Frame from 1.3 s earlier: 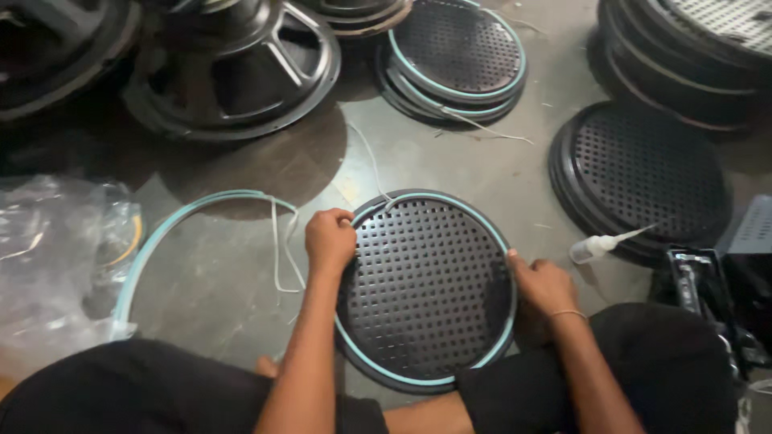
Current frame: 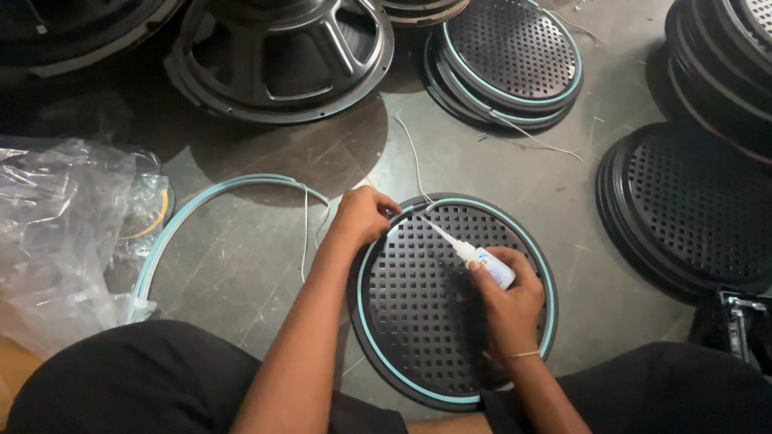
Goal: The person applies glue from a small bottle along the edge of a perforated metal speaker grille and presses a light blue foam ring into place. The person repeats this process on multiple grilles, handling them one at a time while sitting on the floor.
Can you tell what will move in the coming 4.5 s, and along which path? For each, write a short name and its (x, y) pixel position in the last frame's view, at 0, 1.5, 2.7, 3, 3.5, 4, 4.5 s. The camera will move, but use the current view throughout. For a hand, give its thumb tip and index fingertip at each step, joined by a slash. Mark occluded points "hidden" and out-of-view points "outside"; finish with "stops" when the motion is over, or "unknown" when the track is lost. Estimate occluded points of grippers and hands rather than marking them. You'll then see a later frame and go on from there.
small white glue bottle: (486, 264) (471, 252) (468, 254) (465, 256) (461, 260) (458, 263) (452, 266)
right hand: (475, 265)/(483, 256) (456, 257)/(474, 235) (459, 260)/(476, 242) (456, 262)/(473, 242) (452, 264)/(469, 247) (447, 268)/(463, 250) (442, 273)/(460, 254)

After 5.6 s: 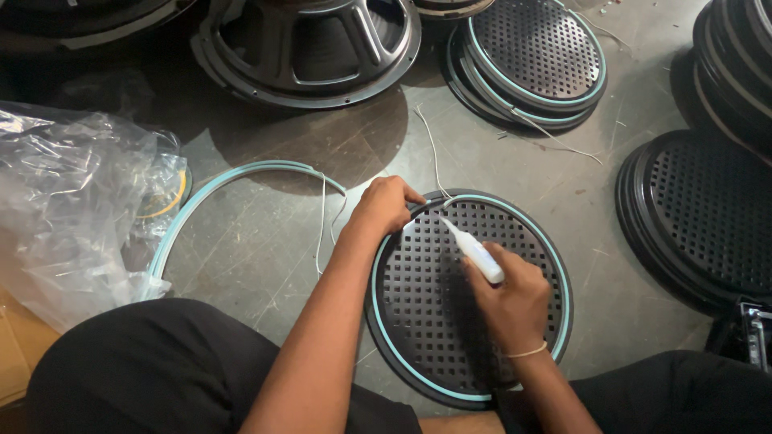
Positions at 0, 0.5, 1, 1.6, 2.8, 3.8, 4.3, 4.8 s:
small white glue bottle: (479, 257) (516, 262) (595, 259) (605, 276) (601, 276) (604, 275) stops
right hand: (467, 263)/(486, 244) (513, 268)/(520, 257) (581, 265)/(592, 250) (585, 276)/(611, 271) (582, 280)/(625, 276) (585, 276)/(607, 267) stops

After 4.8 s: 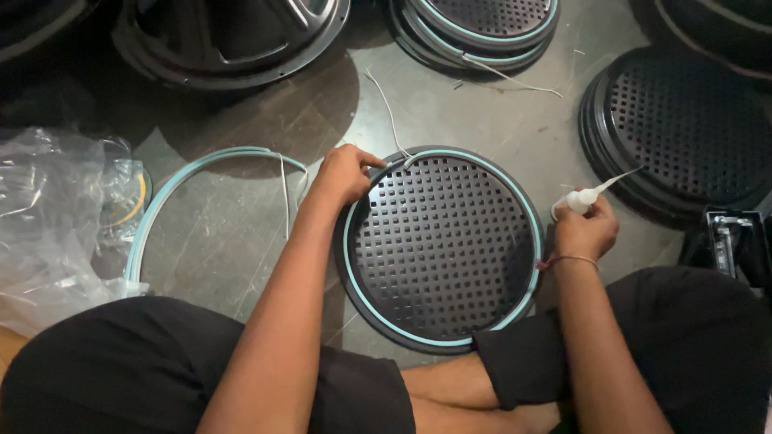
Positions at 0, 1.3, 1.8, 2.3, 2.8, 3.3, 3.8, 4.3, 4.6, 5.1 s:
small white glue bottle: (578, 201) (452, 219) (438, 224) (429, 220) (418, 225) (409, 233) (415, 214) (411, 217) (415, 225) (468, 209)
left hand: (362, 175)/(383, 161) (355, 193)/(368, 169) (354, 201)/(366, 174) (353, 203)/(367, 175) (348, 204)/(366, 175) (347, 200)/(366, 173) (348, 199)/(367, 176) (347, 198)/(365, 174) (347, 199)/(365, 174) (351, 203)/(367, 177)
right hand: (560, 206)/(576, 191) (447, 231)/(458, 215) (440, 233)/(445, 213) (432, 231)/(434, 207) (419, 234)/(422, 211) (414, 240)/(409, 219) (420, 223)/(415, 200) (418, 227)/(413, 204) (417, 235)/(416, 213) (470, 225)/(476, 210)

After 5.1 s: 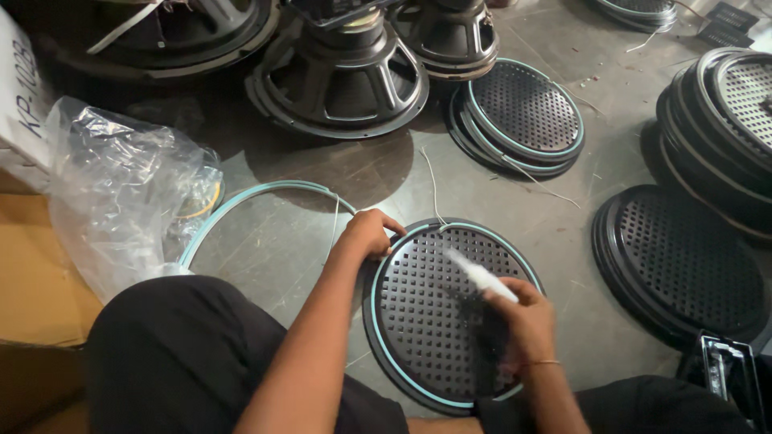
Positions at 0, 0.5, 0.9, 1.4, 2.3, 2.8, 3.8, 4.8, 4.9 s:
small white glue bottle: (489, 282) (582, 297) (577, 294) (577, 300) (576, 298) (524, 271) (454, 280) (441, 273) (440, 273)
black perforated speaker grille with light blue ring: (455, 316) (456, 317) (453, 316) (451, 313) (433, 320) (433, 320) (438, 319) stops
left hand: (388, 254)/(406, 235) (385, 256)/(402, 235) (386, 252)/(399, 234) (392, 221)/(384, 225) (386, 234)/(397, 227) (382, 234)/(399, 228) (387, 239)/(399, 228) stops
right hand: (489, 297)/(496, 285) (567, 301)/(585, 288) (563, 301)/(591, 294) (547, 312)/(554, 329) (560, 305)/(587, 305) (524, 280)/(526, 268) (453, 293)/(463, 276) (441, 287)/(450, 267) (440, 286)/(449, 267)

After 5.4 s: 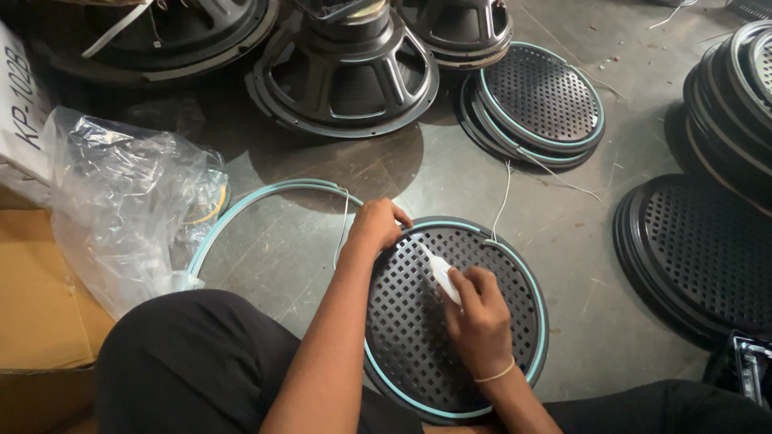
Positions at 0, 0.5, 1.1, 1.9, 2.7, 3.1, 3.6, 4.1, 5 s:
small white glue bottle: (445, 278) (436, 281) (460, 272) (487, 270) (606, 275) (606, 298) stops
left hand: (399, 236)/(411, 224) (398, 237)/(410, 225) (398, 237)/(411, 226) (398, 236)/(411, 226) (398, 235)/(406, 228) (401, 242)/(405, 232) (401, 242)/(405, 232) (396, 239)/(403, 232) (406, 209)/(404, 212)
right hand: (445, 291)/(454, 270) (436, 295)/(443, 273) (459, 283)/(467, 263) (482, 281)/(494, 262) (591, 291)/(616, 275) (595, 301)/(618, 295) (589, 303)/(618, 300) (584, 329)/(589, 332) (559, 319)/(559, 355)

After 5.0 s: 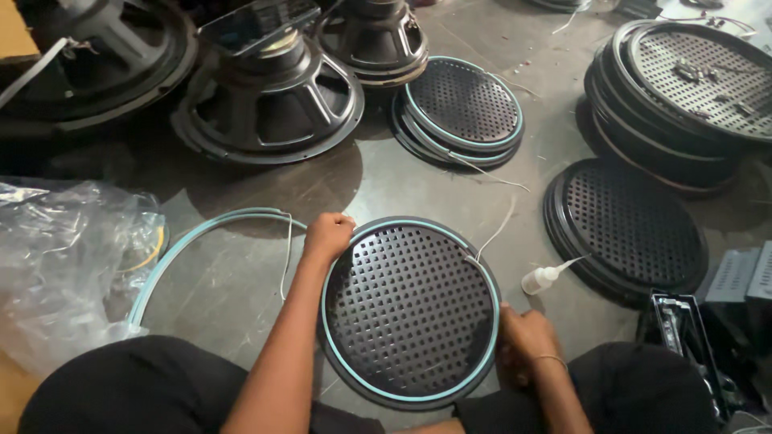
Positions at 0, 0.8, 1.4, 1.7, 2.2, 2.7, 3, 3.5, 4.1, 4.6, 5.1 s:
small white glue bottle: (540, 280) (542, 277) (444, 274) (438, 280) (432, 274) (430, 268) (424, 268) (413, 271) (405, 274) (400, 277) (399, 279)
left hand: (351, 222)/(351, 225) (353, 242)/(363, 236) (355, 245)/(368, 236) stops
right hand: (506, 305)/(512, 339) (532, 280)/(549, 275) (441, 279)/(447, 267) (436, 283)/(443, 268) (434, 285)/(439, 262) (431, 278)/(439, 260) (425, 279)/(432, 260) (416, 282)/(419, 263) (408, 285)/(411, 265) (403, 287)/(406, 267) (400, 287)/(403, 268)

